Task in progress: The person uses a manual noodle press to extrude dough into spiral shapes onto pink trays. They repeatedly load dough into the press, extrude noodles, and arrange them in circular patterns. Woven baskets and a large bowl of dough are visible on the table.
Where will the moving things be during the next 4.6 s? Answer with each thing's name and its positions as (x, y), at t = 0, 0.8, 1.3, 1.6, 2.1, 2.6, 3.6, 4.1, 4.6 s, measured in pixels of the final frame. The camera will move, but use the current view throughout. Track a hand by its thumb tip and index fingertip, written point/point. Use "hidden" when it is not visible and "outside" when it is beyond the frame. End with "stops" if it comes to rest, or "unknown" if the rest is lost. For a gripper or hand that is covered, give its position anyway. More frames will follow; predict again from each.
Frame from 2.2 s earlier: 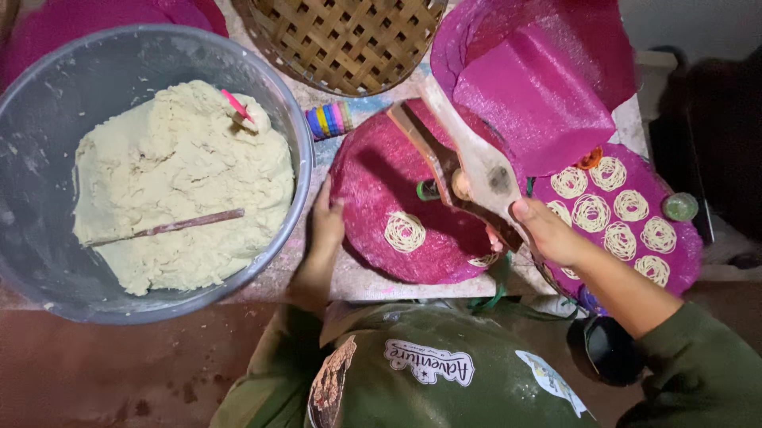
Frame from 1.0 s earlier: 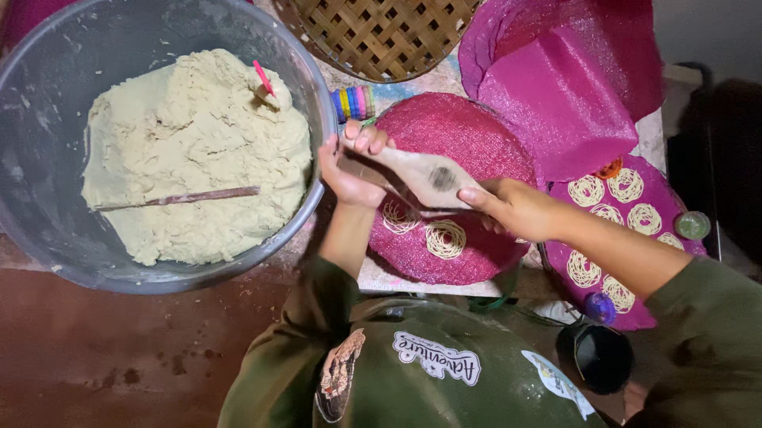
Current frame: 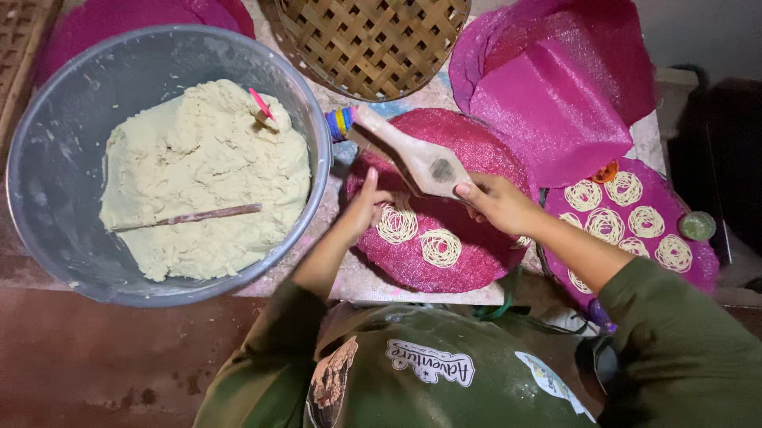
wooden noodle press: (431, 168) (492, 173) (426, 219) (399, 197) (401, 193) (420, 181) (484, 162) (347, 143) (167, 369)
left hand: (373, 172)/(389, 181) (366, 235)/(363, 217) (310, 166)/(354, 162) (301, 152)/(327, 168) (306, 149)/(329, 163) (367, 155)/(393, 164) (120, 313)/(114, 301) (14, 385)/(24, 296) (176, 358)/(189, 328)
right hand: (460, 185)/(460, 199) (524, 204)/(509, 228) (466, 217)/(469, 260) (433, 208)/(441, 212) (433, 202)/(441, 215) (455, 194)/(465, 208) (513, 197)/(469, 194) (385, 198)/(371, 205) (191, 366)/(189, 287)

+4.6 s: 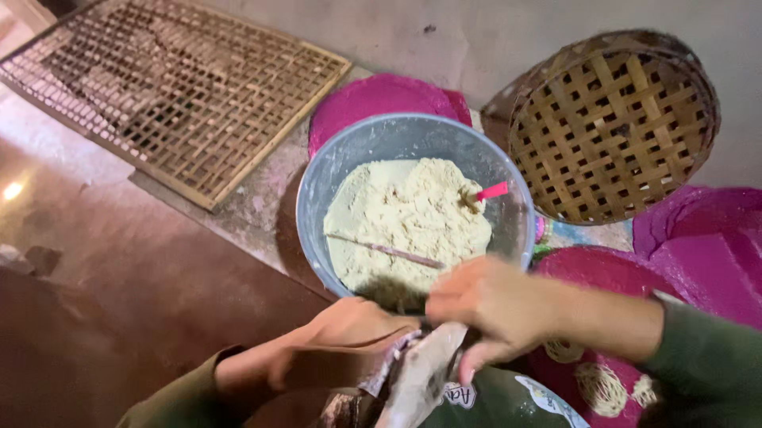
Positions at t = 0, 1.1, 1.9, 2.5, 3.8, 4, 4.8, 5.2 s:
wooden noodle press: (411, 374) (318, 192) (304, 193) (308, 178) (343, 179) (344, 185) (358, 214) (328, 188)
flat wooden stick: (387, 250) (388, 253) (398, 243) (408, 233) (408, 208) (401, 230) (395, 223) (397, 198)
left hand: (406, 368)/(418, 347) (338, 222)/(339, 215) (323, 218)/(328, 210) (327, 195)/(314, 176) (363, 203)/(350, 173) (362, 202)/(333, 160) (378, 236)/(370, 188) (356, 210)/(335, 166)
right hand: (463, 386)/(462, 318) (409, 253)/(410, 246) (385, 215)/(387, 212) (438, 240)/(420, 234) (422, 229)/(414, 207) (408, 243)/(395, 221) (430, 234)/(425, 225) (440, 222)/(421, 194)

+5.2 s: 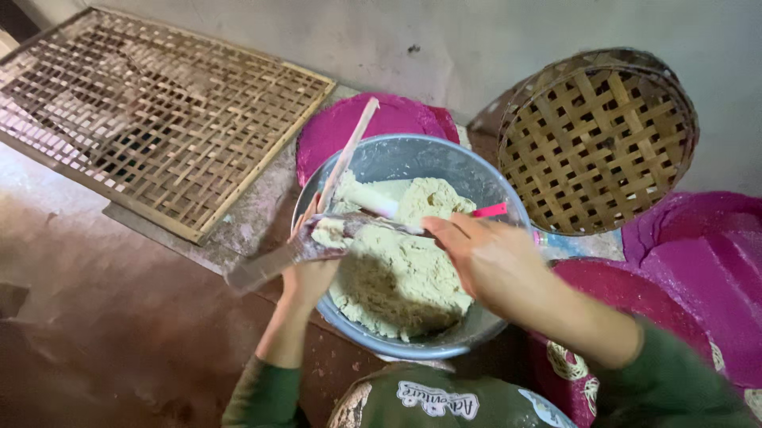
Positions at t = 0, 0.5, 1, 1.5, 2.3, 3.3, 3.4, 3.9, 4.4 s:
wooden noodle press: (325, 218) (341, 212) (353, 225) (350, 220) (453, 296) (734, 375) (760, 375) outside outside
round dark pink mesh tray: (619, 327) (619, 327) (619, 327) (619, 327) (619, 327) (619, 327) (619, 327) (619, 327) (590, 351)
flat wooden stick: (399, 227) (404, 241) (426, 225) (418, 260) stops
left hand: (354, 238)/(331, 195) (362, 236)/(343, 204) (361, 241)/(351, 216) (370, 254)/(326, 192) (430, 330)/(430, 295) (492, 318)/(503, 286) (482, 315)/(497, 289) (503, 368)/(527, 338) (490, 325)/(490, 317)
right hand: (447, 252)/(426, 225) (415, 258)/(401, 235) (432, 237)/(422, 220) (433, 234)/(421, 206) (515, 273)/(505, 194) outside/(666, 384) outside/(679, 383) outside outside

